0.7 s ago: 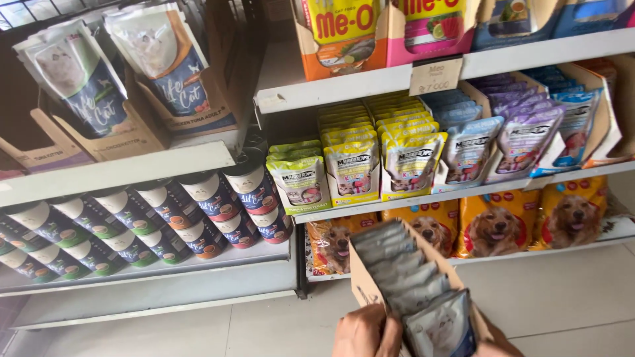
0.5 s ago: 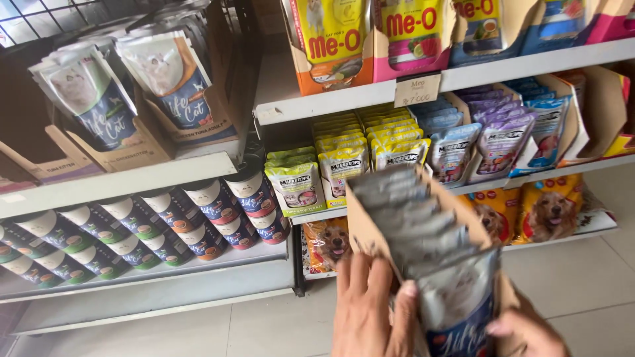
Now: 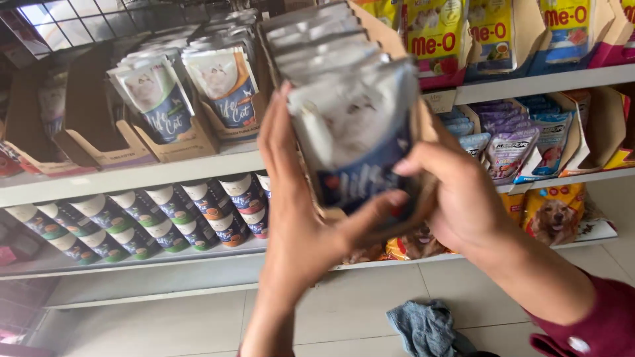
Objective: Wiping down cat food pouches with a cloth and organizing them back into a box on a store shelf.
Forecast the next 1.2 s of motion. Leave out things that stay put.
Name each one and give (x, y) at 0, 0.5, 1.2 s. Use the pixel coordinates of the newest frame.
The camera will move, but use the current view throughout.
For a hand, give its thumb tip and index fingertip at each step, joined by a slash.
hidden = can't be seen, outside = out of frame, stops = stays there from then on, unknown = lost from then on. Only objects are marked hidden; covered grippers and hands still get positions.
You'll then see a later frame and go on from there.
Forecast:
cardboard box of blue Life Cat pouches: (347, 119) (275, 100) (277, 41)
left hand: (401, 200)/(278, 100) (317, 139)/(214, 59) (308, 87)/(282, 34)
right hand: (412, 163)/(393, 100) (337, 119)/(318, 54) (324, 75)/(346, 19)

